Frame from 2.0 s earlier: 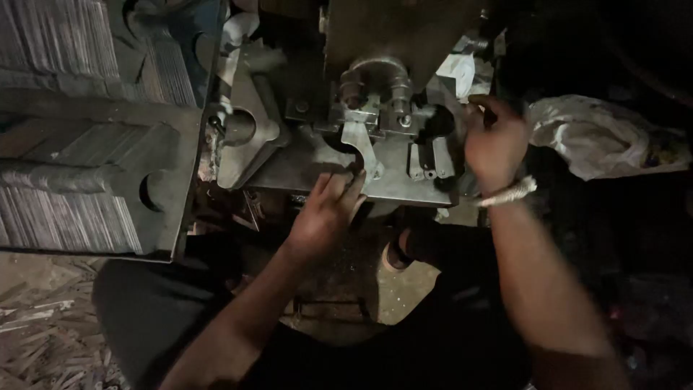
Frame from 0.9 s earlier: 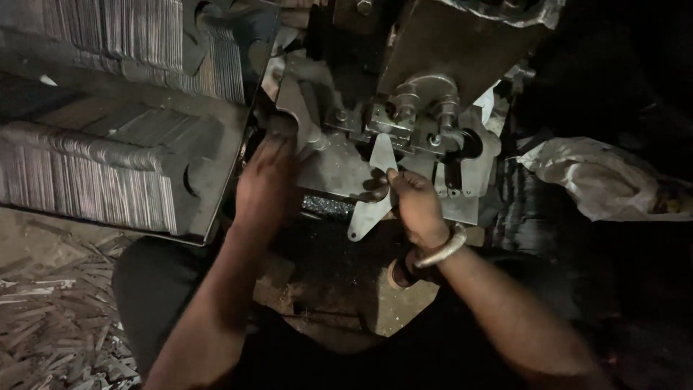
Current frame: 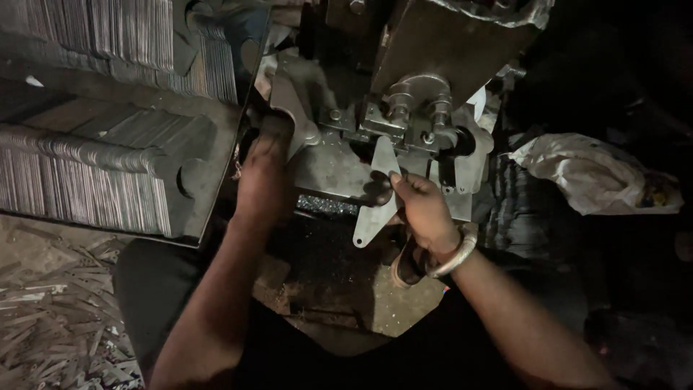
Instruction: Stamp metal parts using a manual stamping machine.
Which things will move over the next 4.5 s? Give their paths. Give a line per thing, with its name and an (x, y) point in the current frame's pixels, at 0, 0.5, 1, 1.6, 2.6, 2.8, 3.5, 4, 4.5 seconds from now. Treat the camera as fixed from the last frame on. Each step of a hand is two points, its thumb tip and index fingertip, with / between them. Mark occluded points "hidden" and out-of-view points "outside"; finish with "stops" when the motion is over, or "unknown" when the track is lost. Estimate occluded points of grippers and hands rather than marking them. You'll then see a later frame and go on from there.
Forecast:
flat notched metal plate: (388, 190) (385, 177) (386, 177) (397, 178) (496, 146) (496, 146) (496, 146) (496, 146) hidden
flat notched metal plate: (301, 124) (301, 124) (337, 149) (385, 167) (397, 158) (395, 158) (393, 174) (399, 178) (477, 177)
flat notched metal plate: hidden hidden (304, 124) (304, 124) (304, 124) (304, 124) (304, 124) (321, 129) (391, 162)
left hand: (295, 160)/(289, 134) (287, 167)/(289, 134) (320, 189)/(327, 161) (362, 215)/(373, 188) (388, 209)/(392, 181) (388, 208)/(389, 183) (294, 168)/(291, 138) (316, 180)/(329, 150) (382, 208)/(389, 179)
right hand: (395, 175)/(391, 194) (394, 159)/(385, 168) (393, 155)/(387, 168) (403, 164)/(396, 173) (433, 173)/(434, 158) (403, 203)/(391, 169) (404, 157)/(398, 177) (405, 157)/(393, 172) (486, 170)/(488, 166)

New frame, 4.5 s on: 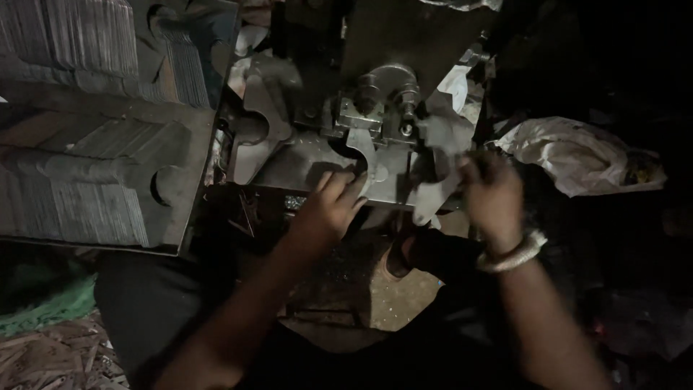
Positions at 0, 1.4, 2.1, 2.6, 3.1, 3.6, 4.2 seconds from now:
flat notched metal plate: (450, 168) (466, 134) (466, 134) (466, 134) hidden hidden hidden
flat notched metal plate: (367, 158) (372, 183) (376, 174) (441, 173) (471, 132) (468, 139) (468, 139)
flat notched metal plate: (273, 128) (273, 128) (273, 128) (373, 154) (381, 159) (369, 151) (372, 175)
left hand: (362, 205)/(367, 176) (275, 168)/(264, 128) (283, 162)/(281, 141) (368, 197)/(367, 175) (373, 210)/(374, 180) (368, 205)/(365, 179) (280, 168)/(272, 140)
right hand: (461, 160)/(463, 157) (376, 172)/(369, 187) (383, 152)/(373, 169) (453, 167)/(455, 161) (476, 126)/(487, 124) (380, 200)/(367, 162) (385, 158)/(379, 176)

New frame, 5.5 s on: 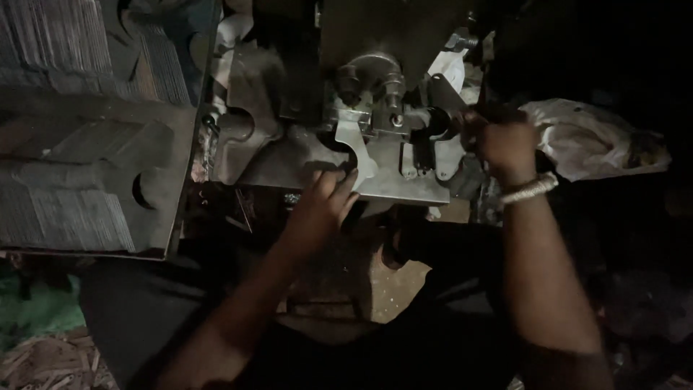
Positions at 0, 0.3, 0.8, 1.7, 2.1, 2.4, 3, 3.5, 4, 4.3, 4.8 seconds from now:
flat notched metal plate: (358, 151) (358, 153) (350, 147) (360, 168) (355, 166) (452, 162) (494, 92) (453, 124) (447, 122) stops
flat notched metal plate: (260, 126) (260, 126) (260, 126) (273, 123) (320, 161) (357, 151) (363, 149) (366, 156) (353, 214) (362, 172) (360, 165)
left hand: (356, 201)/(356, 170) (354, 204)/(355, 175) (354, 198)/(351, 177) (273, 156)/(265, 130) (303, 190)/(313, 169) (361, 191)/(359, 169) (365, 199)/(362, 171) (366, 199)/(368, 174) (349, 220)/(341, 190) (244, 170)/(245, 146) (263, 157)/(265, 130)
right hand: (469, 114)/(475, 112) (477, 112)/(485, 100) (360, 188)/(347, 160) (369, 147)/(357, 162) (365, 157)/(358, 164) (470, 148)/(468, 147) (485, 121)/(477, 107) (462, 133)/(437, 142) (372, 227)/(361, 210) (372, 156)/(363, 175) (374, 147)/(363, 161)

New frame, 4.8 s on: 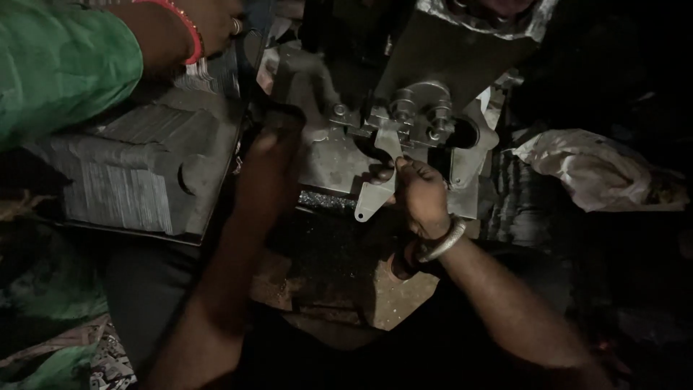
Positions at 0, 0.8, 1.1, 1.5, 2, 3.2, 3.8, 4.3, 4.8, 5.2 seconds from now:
flat notched metal plate: (387, 173) (486, 158) (485, 144) (482, 140) (482, 140) (482, 140) hidden hidden hidden hidden
flat notched metal plate: (309, 119) (398, 156) (399, 158) (394, 150) (392, 188) (435, 195) (514, 136) (483, 140) stops
flat notched metal plate: hidden (312, 122) (312, 122) (312, 122) (312, 122) (390, 161) (394, 161) (386, 154) (389, 179) (384, 173)
left hand: (294, 155)/(299, 129) (393, 204)/(397, 176) (390, 205)/(394, 179) (392, 205)/(391, 180) (314, 158)/(301, 129) (380, 202)/(382, 181) (388, 210)/(392, 182) (387, 209)/(389, 186) (302, 156)/(293, 127) (297, 166)/(299, 127)
right hand: (402, 157)/(389, 169) (503, 143)/(504, 143) (495, 130)/(511, 138) (402, 202)/(398, 166) (399, 177)/(388, 191) (449, 191)/(455, 180) (511, 143)/(527, 125) (394, 196)/(390, 162) (403, 161)/(389, 171) (398, 153)/(383, 162)

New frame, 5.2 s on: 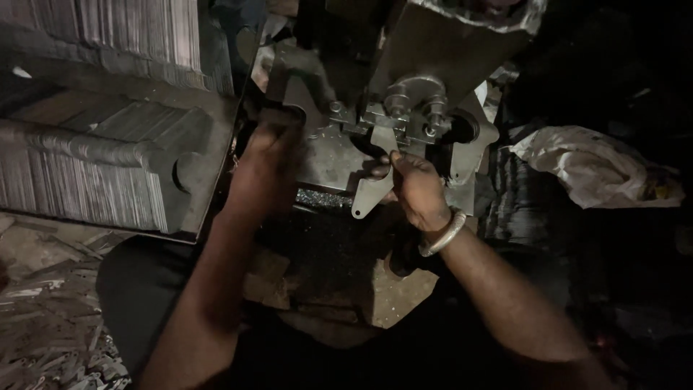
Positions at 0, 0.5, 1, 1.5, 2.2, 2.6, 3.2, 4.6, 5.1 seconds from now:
flat notched metal plate: (383, 170) (400, 185) (472, 135) (475, 144) (475, 144) (475, 144) (475, 144) hidden hidden
flat notched metal plate: (309, 117) (380, 159) (391, 154) (384, 150) (396, 175) (370, 170) (422, 199) hidden hidden
stack of punched metal plates: (479, 144) (479, 144) (479, 144) (479, 144) (479, 144) (479, 144) (479, 144) (462, 176) (460, 176)
left hand: (295, 164)/(296, 124) (365, 205)/(372, 178) (380, 204)/(383, 172) (382, 202)/(384, 176) (391, 350)/(401, 322) outside (340, 266)/(336, 258) (435, 164)/(420, 162) (411, 188)/(425, 162)
right hand: (396, 149)/(382, 159) (410, 176)/(411, 177) (487, 123)/(494, 119) (395, 193)/(392, 161) (407, 161)/(405, 176) (381, 149)/(381, 164) (433, 178)/(429, 186) (450, 131)/(430, 144) (457, 140)/(425, 142)

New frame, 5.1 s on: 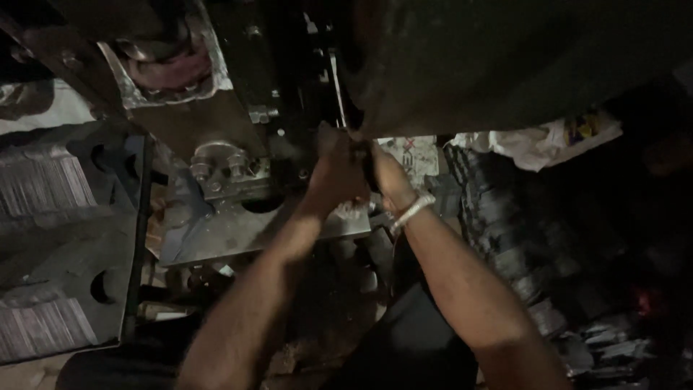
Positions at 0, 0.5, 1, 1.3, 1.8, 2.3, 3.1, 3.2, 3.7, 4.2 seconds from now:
stack of punched metal plates: (363, 173) (343, 170) (338, 164) (334, 165) (338, 167) (340, 168) (341, 168) (339, 168) (354, 157) (337, 173)
left hand: (354, 197)/(358, 169) (337, 169)/(326, 147) (326, 150)/(327, 138) (332, 159)/(327, 138) (334, 184)/(325, 148) (335, 164)/(330, 150) (342, 158)/(342, 149) (341, 157)/(341, 146) (342, 142)/(356, 157) (323, 246)/(316, 223)
right hand: (373, 138)/(351, 151) (353, 135)/(359, 131) (353, 132)/(350, 142) (343, 137)/(340, 140) (332, 167)/(343, 134) (332, 168)/(341, 140) (332, 173)/(342, 147) (333, 168)/(341, 145) (338, 161)/(358, 145) (320, 174)/(363, 164)

